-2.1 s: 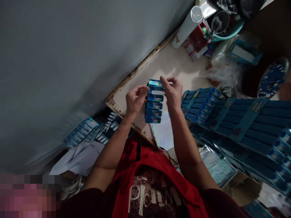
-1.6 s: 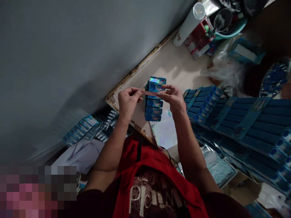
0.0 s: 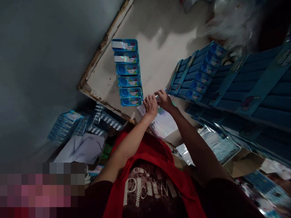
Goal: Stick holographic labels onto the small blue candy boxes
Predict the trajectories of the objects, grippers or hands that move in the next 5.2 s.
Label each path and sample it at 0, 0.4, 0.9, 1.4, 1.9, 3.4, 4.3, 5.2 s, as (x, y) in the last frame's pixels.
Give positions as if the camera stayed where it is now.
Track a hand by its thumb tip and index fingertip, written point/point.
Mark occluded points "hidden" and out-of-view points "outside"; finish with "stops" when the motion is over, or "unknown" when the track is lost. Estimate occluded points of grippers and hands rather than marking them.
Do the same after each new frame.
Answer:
holographic label strip: hidden hidden (155, 103) (165, 111) (131, 92) (123, 70) stops
holographic label strip: hidden hidden hidden hidden hidden (116, 89) (125, 82) (125, 81)
left hand: (153, 99)/(154, 97) (151, 102)/(153, 103) (151, 102)/(152, 103) (151, 103)/(161, 107) (125, 92)/(126, 95) (108, 86)/(110, 91) (120, 94)/(116, 95) (156, 99)/(156, 100)
right hand: (158, 100)/(154, 95) (156, 104)/(153, 98) (161, 109)/(157, 106) (170, 115)/(172, 115) (135, 87)/(141, 93) (114, 87)/(132, 74) (139, 79)/(145, 83) (167, 109)/(163, 104)

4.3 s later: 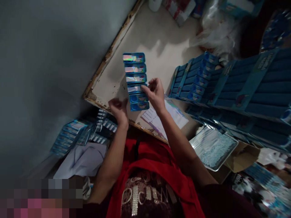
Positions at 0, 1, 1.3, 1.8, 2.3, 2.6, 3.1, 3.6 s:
holographic label strip: hidden hidden hidden hidden (175, 119) (166, 119) (135, 97) (137, 97)
left hand: (127, 100)/(122, 101) (158, 103)/(158, 103) (156, 102)/(158, 103) (157, 102)/(158, 103) (170, 113)/(169, 111) (163, 118)/(158, 120) (126, 95)/(126, 98) (128, 96)/(124, 98)
right hand: (146, 86)/(151, 88) (169, 111)/(165, 107) (161, 104)/(156, 101) (171, 111)/(168, 110) (178, 122)/(179, 122) (170, 120)/(173, 121) (140, 94)/(143, 96) (138, 93)/(147, 92)

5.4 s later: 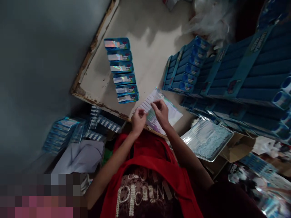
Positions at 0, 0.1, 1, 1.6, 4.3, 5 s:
bundle of blue candy boxes: (122, 72) (122, 72) (122, 72) (122, 72) (89, 80) (97, 81)
left hand: (148, 111)/(142, 110) (155, 102)/(152, 97) (152, 95)/(153, 96) (150, 94)/(151, 93) unknown
right hand: (151, 102)/(153, 104) (162, 106)/(161, 104) (158, 95)/(153, 93) (170, 110)/(169, 108) (95, 84)/(98, 72) (155, 103)/(161, 97)

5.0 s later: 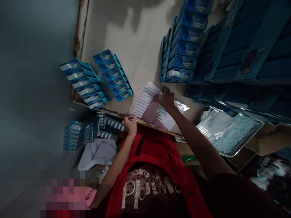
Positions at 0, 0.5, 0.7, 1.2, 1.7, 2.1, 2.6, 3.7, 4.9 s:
holographic label sheet: (156, 109) (156, 113) (149, 118) (151, 120) (154, 118) (158, 123) (161, 125) (158, 120) (159, 115)
left hand: (136, 117)/(131, 116) (139, 111)/(130, 106) (134, 110)/(113, 104) (137, 117)/(136, 110) (143, 119)/(141, 110) (143, 114)/(142, 112) (149, 111)/(150, 112) (147, 106)/(145, 107) (138, 105)/(140, 106)
right hand: (154, 97)/(161, 90) (169, 110)/(174, 90) (168, 112)/(172, 92) (167, 116)/(165, 106) (169, 114)/(168, 108) (174, 112)/(170, 113) (165, 113)/(164, 112) (172, 107)/(170, 107) (145, 111)/(139, 106)

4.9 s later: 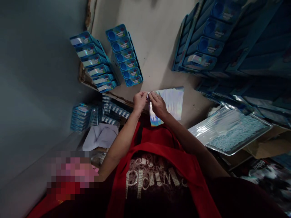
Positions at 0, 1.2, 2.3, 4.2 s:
bundle of blue candy boxes: (126, 57) (139, 56) (137, 53) (137, 53)
holographic label sheet: (166, 106) (158, 101) stops
holographic label strip: hidden (133, 43) (129, 31) (127, 29)
holographic label strip: hidden (158, 69) (141, 54) hidden
left hand: (147, 93)/(149, 94) (121, 44)/(119, 46) (120, 22)/(120, 34) (129, 66)/(127, 66)
right hand: (153, 100)/(147, 94) (135, 31)/(148, 46) (134, 24)/(138, 33) unknown

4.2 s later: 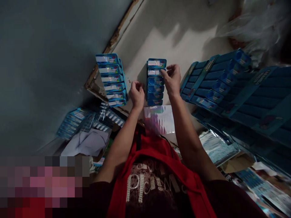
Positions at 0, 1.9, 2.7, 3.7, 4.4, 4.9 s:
holographic label strip: hidden hidden (152, 114) (154, 116) (150, 83) (152, 81)
left hand: (143, 86)/(141, 86) (138, 110)/(138, 111) (147, 114)/(148, 113) (146, 113)/(150, 113) (145, 79)/(144, 83) (147, 76)/(146, 80)

